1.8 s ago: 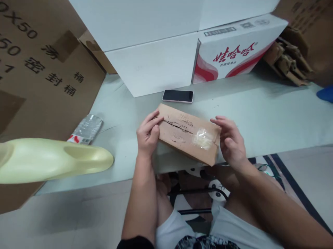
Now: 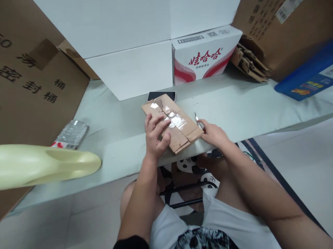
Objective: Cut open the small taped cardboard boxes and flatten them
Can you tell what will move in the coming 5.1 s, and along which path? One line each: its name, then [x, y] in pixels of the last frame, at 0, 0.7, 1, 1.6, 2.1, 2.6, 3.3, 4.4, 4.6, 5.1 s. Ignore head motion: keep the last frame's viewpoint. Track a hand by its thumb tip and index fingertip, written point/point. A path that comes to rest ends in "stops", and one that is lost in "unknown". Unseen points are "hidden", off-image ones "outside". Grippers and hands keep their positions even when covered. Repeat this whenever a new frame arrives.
small taped cardboard box: [173, 123] [174, 123] [173, 123] [170, 123] [171, 122] [171, 123] [156, 122] [174, 119] [174, 123] [177, 139]
white utility knife: [200, 124] [214, 109] [206, 134] [190, 132] [201, 137] [225, 117] [198, 121] stops
left hand: [168, 132]/[170, 122] [170, 132]/[170, 120] [170, 132]/[170, 122] [171, 132]/[170, 123] [168, 131]/[169, 123] [164, 130]/[164, 121] [142, 121]/[142, 116] [157, 133]/[155, 122] [155, 142]/[160, 130] unknown
right hand: [200, 132]/[198, 122] [223, 133]/[213, 112] [203, 135]/[198, 130] [187, 133]/[183, 126] [197, 134]/[189, 135] [218, 120]/[217, 110] unknown

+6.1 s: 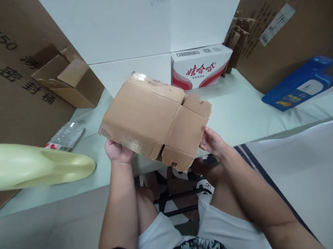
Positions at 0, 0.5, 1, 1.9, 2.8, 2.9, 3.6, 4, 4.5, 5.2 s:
small taped cardboard box: [156, 121] [300, 76] hidden hidden hidden hidden hidden hidden hidden hidden
small taped cardboard box: [70, 79] [70, 79] [70, 79] [70, 79] [142, 131] [155, 140] [161, 140] [149, 127] [172, 128] [167, 131]
left hand: [109, 129]/[118, 122] [103, 131]/[115, 123] [106, 130]/[116, 129] [77, 142]/[85, 137] [81, 143]/[83, 129] [94, 137]/[103, 122] [138, 127]/[139, 122] [111, 126]/[119, 123] [163, 140]/[163, 145] [163, 137]/[170, 129]
right hand: [200, 130]/[197, 135] [272, 121]/[276, 127] [228, 93]/[227, 90] [77, 107]/[78, 107] unknown

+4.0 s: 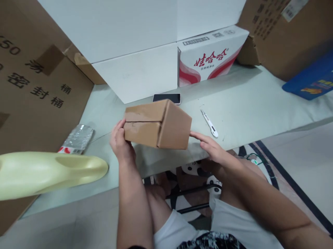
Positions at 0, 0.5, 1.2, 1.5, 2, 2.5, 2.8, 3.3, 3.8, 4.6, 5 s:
small taped cardboard box: [158, 125] [183, 125] [178, 129] [179, 128] [183, 128] [184, 126] [185, 127] [185, 128] [184, 128] [181, 126] [180, 127]
white utility knife: [210, 123] [210, 123] [210, 123] [205, 124] [222, 131] [200, 135] [194, 134] [194, 137] [251, 122] [217, 126] [217, 126]
left hand: [120, 127]/[127, 123] [173, 139]/[173, 144] [175, 136]/[182, 128] [175, 137]/[181, 127] [182, 140]/[176, 125] [182, 138]/[180, 125] [182, 138]/[180, 127] [182, 138]/[180, 126] [179, 137]/[179, 125] [176, 136]/[185, 128] [180, 138]/[186, 131]
right hand: [199, 141]/[186, 135] [210, 139]/[200, 129] [205, 134]/[203, 126] [211, 134]/[208, 133] [229, 147]/[223, 135] [216, 154]/[201, 142] [213, 153]/[198, 141] [212, 158]/[197, 146] [252, 147]/[248, 130] [201, 148]/[193, 141] [200, 149]/[192, 140]

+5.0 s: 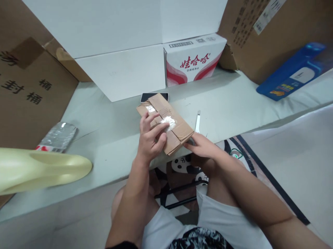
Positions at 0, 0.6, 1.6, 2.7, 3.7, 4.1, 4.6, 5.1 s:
small taped cardboard box: [165, 124] [161, 125] [164, 120] [169, 121] [196, 127] [196, 127] [195, 123] [190, 125]
left hand: [162, 133]/[169, 126] [172, 137]/[159, 116] [147, 136]/[132, 112] [152, 127]/[153, 124] [158, 104]/[155, 93] [160, 104]/[155, 94] [168, 129]/[168, 140] [187, 154]/[182, 138]
right hand: [183, 144]/[177, 137] [180, 142]/[175, 126] [186, 132]/[190, 113] [187, 130]/[198, 112] [223, 122]/[218, 117] [222, 122]/[217, 117] [217, 122]/[214, 117] [217, 126]/[215, 120]

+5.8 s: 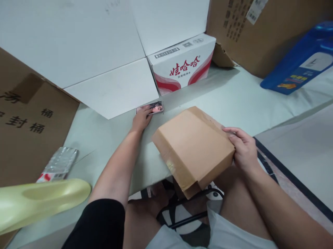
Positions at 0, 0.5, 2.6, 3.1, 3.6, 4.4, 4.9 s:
small taped cardboard box: [194, 150] [191, 146] [183, 190] [183, 196] [156, 151] hidden hidden
left hand: [152, 114]/[154, 110] [147, 135]/[148, 143] unknown
right hand: [227, 135]/[222, 133] [224, 133]/[219, 131] [193, 156]/[188, 145] [200, 139]/[195, 135] [200, 143]/[196, 134] unknown

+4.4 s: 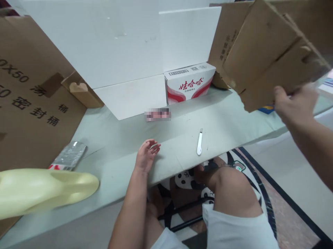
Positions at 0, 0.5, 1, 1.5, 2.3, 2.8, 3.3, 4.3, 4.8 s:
small taped cardboard box: [84, 93] [84, 93] [84, 93] [84, 97] [145, 150] [162, 148] [149, 130] [174, 137] [187, 130]
white utility knife: [200, 142] [200, 142] [200, 142] [200, 142] [200, 142] [200, 142] [200, 142] [203, 143] [234, 130]
left hand: [150, 142]/[152, 142] [142, 141]/[142, 141] [111, 150]/[111, 153] [104, 147]/[105, 150] [105, 159]/[107, 147] [139, 139]/[136, 132] [123, 136]/[136, 139] [174, 149]/[173, 141] [195, 143]/[189, 135]

